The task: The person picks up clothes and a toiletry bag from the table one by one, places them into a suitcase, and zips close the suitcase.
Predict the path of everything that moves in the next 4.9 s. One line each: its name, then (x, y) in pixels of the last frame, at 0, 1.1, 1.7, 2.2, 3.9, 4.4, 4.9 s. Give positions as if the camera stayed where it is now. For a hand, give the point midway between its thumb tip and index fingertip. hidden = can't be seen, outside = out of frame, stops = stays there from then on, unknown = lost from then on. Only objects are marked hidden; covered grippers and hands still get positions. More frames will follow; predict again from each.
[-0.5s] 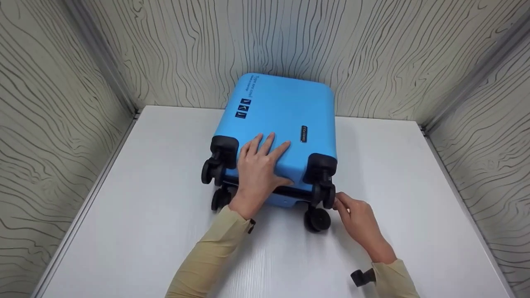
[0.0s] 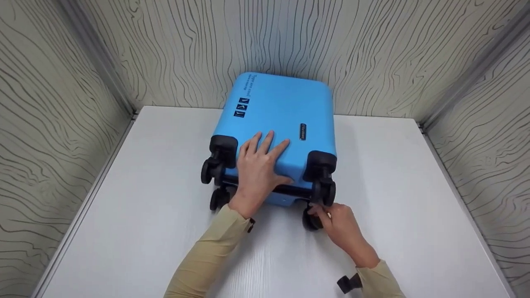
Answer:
blue hard-shell suitcase: (276, 135) (276, 136) (291, 139) (299, 143) (266, 132) (267, 128) (268, 129)
left hand: (297, 167) (294, 168) (257, 155) (275, 141) (294, 164) (294, 157) (295, 157)
right hand: (318, 216) (265, 202) (299, 218) (319, 219) (338, 155) (345, 174) (336, 189)

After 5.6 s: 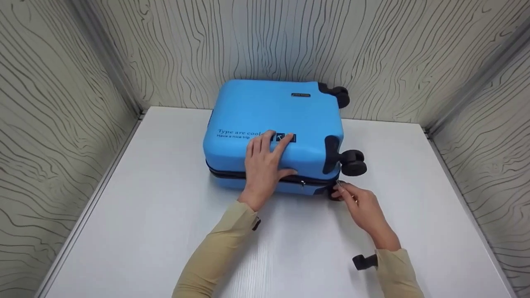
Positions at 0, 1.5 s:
right hand: (343, 196) (318, 191)

